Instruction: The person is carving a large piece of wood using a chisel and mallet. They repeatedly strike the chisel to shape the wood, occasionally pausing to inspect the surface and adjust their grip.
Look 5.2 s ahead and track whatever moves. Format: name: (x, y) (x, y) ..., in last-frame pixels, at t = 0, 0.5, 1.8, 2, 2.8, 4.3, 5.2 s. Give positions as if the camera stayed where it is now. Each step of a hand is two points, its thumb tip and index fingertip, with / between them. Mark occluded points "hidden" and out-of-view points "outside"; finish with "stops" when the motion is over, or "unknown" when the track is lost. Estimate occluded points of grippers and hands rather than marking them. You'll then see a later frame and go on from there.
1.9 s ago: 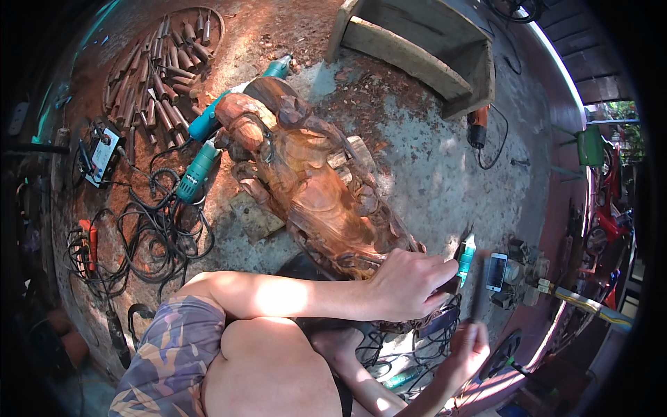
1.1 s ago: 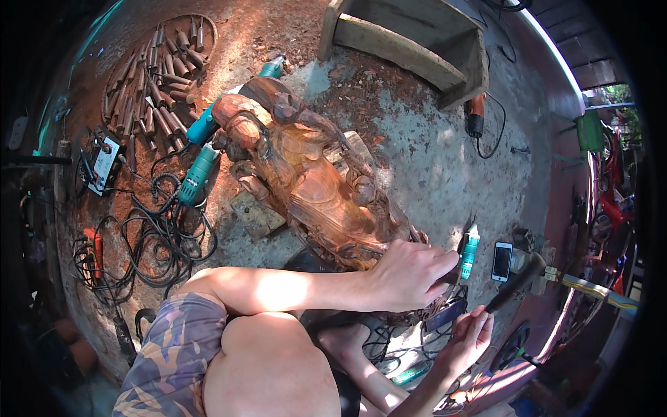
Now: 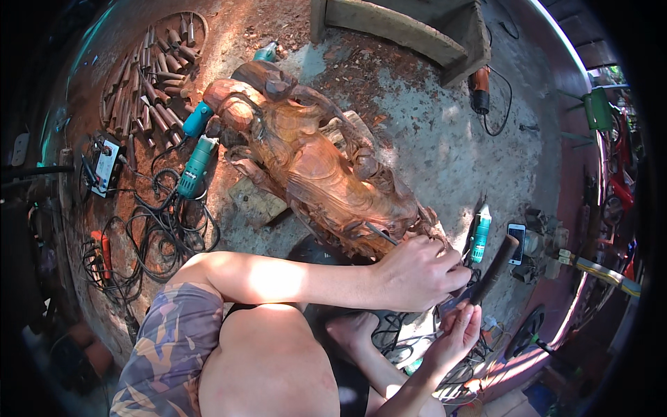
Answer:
dark cylindrical mallet: (492, 274) (525, 295) (494, 273) (476, 247) (478, 248) (466, 346) (446, 327)
wooden-handled chisel: (425, 257) (461, 232) (360, 182) (388, 150) (390, 186) (393, 281) (396, 278)
left hand: (446, 286)/(455, 266) (469, 241)/(473, 219) (363, 217)/(357, 180) (391, 197)/(384, 165) (376, 195)/(381, 196) (414, 317)/(426, 302) (409, 318)/(426, 301)
right hand: (472, 306)/(460, 307) (498, 315)/(486, 311) (472, 285)/(461, 280) (464, 270)/(450, 272) (467, 269)/(452, 268) (439, 345)/(424, 342) (429, 350)/(419, 340)

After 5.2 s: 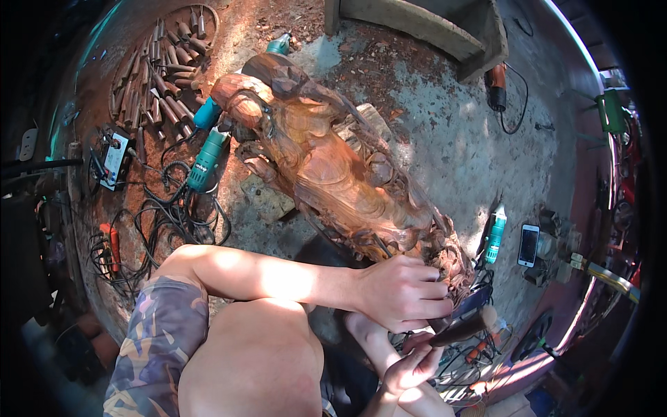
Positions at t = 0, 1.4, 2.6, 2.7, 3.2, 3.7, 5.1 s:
dark cylindrical mallet: (459, 330) (459, 334) (498, 402) (497, 401) (493, 379) (440, 334) (431, 314)
wooden-handled chisel: (412, 279) (406, 278) (410, 284) (408, 282) (415, 282) (412, 288) (332, 148)
left hand: (423, 321)/(441, 305) (417, 316)/(436, 306) (427, 330)/(443, 323) (428, 328)/(446, 321) (431, 319)/(456, 304) (408, 297)/(433, 289) (313, 88)/(337, 111)
right hand: (440, 354)/(430, 343) (430, 344)/(419, 338) (461, 387)/(440, 379) (453, 378)/(434, 371) (453, 364)/(436, 362) (414, 347)/(405, 342) (404, 331)/(396, 332)

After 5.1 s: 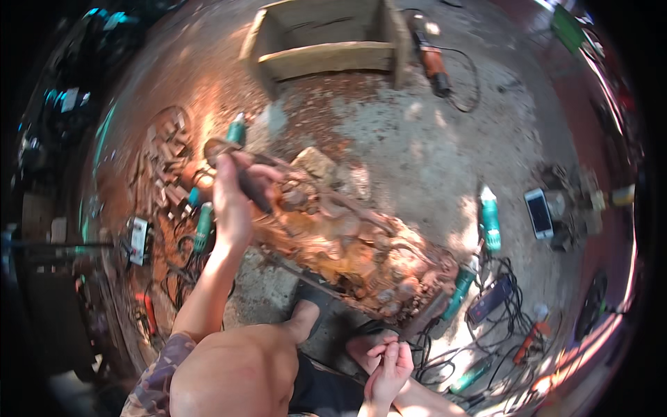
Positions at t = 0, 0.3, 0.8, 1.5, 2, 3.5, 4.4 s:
dark cylindrical mallet: (422, 318) (422, 306) (459, 302) (444, 352) (454, 327) (435, 316) (413, 311)
wooden-handled chisel: (251, 190) (250, 184) (393, 290) (369, 286) (373, 281) (228, 200) (228, 194)
left hand: (220, 154)/(249, 163) (214, 149)/(241, 153) (420, 332)/(449, 306) (397, 316)/(417, 300) (399, 311)/(420, 293) (240, 192)/(244, 190) (247, 191)/(243, 184)
right hand: (395, 341)/(387, 343) (397, 332)/(389, 332) (419, 339)/(413, 336) (420, 360)/(420, 354) (438, 354)/(424, 362) (414, 343)/(401, 342) (400, 337)/(386, 334)

